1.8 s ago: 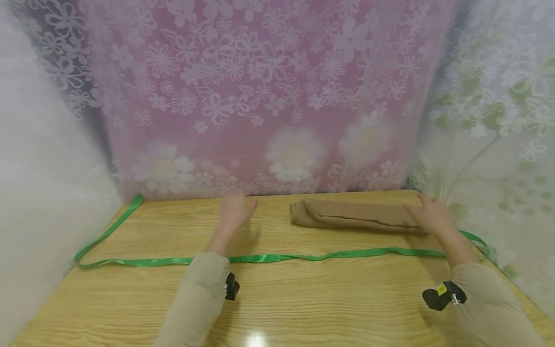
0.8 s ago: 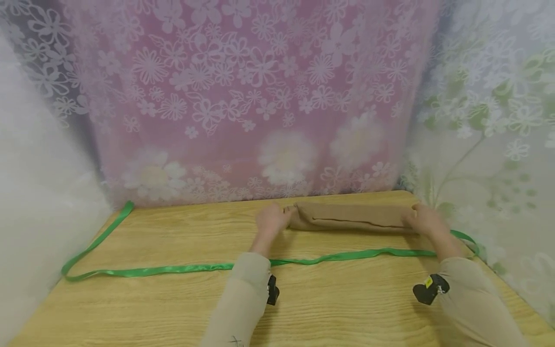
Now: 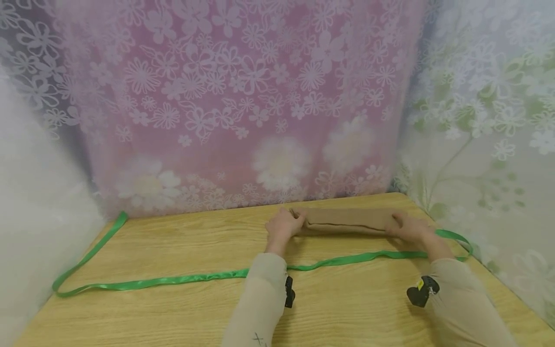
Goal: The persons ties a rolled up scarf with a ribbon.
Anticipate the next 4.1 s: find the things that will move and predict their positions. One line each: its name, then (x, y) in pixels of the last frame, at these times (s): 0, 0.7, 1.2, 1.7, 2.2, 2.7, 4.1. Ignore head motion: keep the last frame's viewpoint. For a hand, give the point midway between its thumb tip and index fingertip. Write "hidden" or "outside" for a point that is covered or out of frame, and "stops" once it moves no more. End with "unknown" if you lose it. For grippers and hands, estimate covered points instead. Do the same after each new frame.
rolled tan scarf: (347, 222) (345, 221) (346, 222) (345, 222) (341, 222) (335, 218) (309, 215)
left hand: (304, 216) (295, 223) (296, 221) (293, 213) (289, 206) (286, 201) (253, 194)
right hand: (394, 221) (401, 224) (404, 222) (402, 211) (399, 206) (398, 200) (367, 205)

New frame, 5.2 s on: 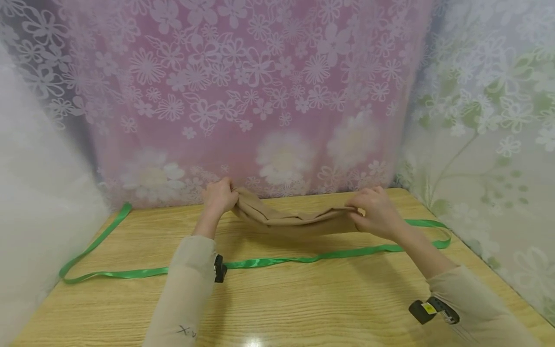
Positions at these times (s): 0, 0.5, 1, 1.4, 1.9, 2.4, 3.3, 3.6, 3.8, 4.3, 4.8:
rolled tan scarf: (297, 224) (297, 232) (293, 243) (289, 247) (283, 250) (281, 251) (277, 247) (276, 251) (276, 254) (276, 259) (277, 261)
left hand: (240, 191) (249, 190) (256, 190) (261, 189) (271, 187) (277, 190) (277, 189) (274, 194) (272, 199) (265, 208) (265, 213)
right hand: (352, 210) (354, 222) (345, 241) (335, 251) (316, 271) (304, 278) (293, 274) (286, 284) (278, 296) (277, 316) (275, 324)

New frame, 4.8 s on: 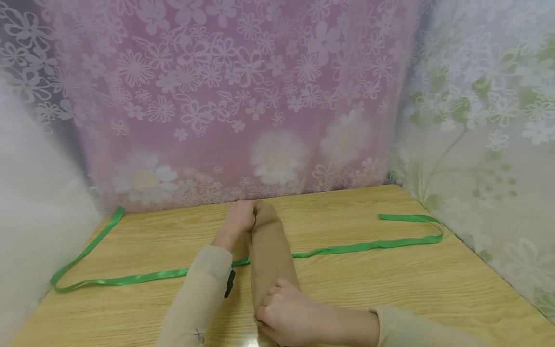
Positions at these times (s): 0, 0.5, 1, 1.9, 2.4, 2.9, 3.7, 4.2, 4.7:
left hand: (260, 213) (257, 213) (251, 218) (239, 245) (234, 260) (237, 270) (238, 266) (235, 260) (225, 260)
right hand: (271, 325) (277, 335) outside (303, 280) (323, 260) (321, 257) (325, 255) (325, 257) (333, 251)

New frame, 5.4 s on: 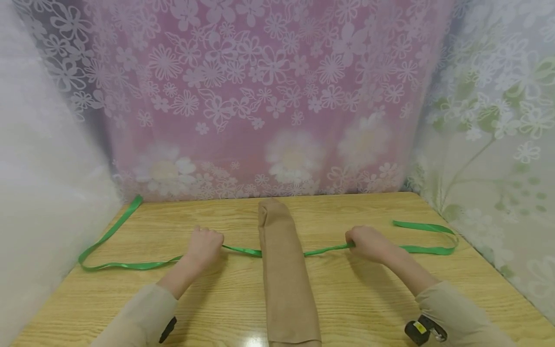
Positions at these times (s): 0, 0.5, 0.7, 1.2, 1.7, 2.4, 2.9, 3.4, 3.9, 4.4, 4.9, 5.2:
green satin ribbon: (258, 254) (258, 253) (258, 253) (258, 252) (258, 251) (258, 250) (258, 248) (258, 246) (258, 245) stops
left hand: (222, 247) (220, 247) (220, 246) (216, 246) (211, 242) (209, 236) (218, 224) (225, 213) (235, 210) (247, 207) (260, 206) (268, 204)
right hand: (356, 248) (357, 241) (356, 240) (355, 232) (360, 229) (357, 220) (352, 210) (344, 202) (337, 197) (325, 198) (311, 205) (307, 210)

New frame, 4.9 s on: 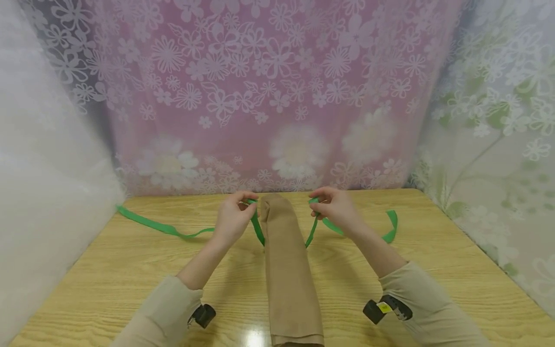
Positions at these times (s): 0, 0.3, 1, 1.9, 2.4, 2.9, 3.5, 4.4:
green satin ribbon: (262, 239) (263, 238) (266, 231) (291, 218) (292, 218) (293, 219) (290, 228) (285, 231)
left hand: (264, 202) (272, 200) (289, 195) (298, 198) (300, 201) (294, 202) (281, 207) (260, 219)
right hand: (315, 202) (310, 206) (294, 209) (296, 209) (297, 207) (300, 207) (308, 207) (334, 206)

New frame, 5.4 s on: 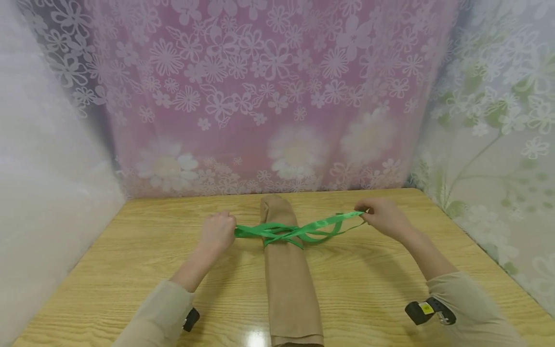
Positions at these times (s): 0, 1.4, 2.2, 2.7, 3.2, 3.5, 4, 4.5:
left hand: (234, 228) (200, 226) (177, 229) (160, 227) (145, 228) (138, 229) (135, 237) (131, 241)
right hand: (363, 212) (393, 203) (414, 203) (429, 203) (443, 202) (449, 204) (459, 210) (463, 223)

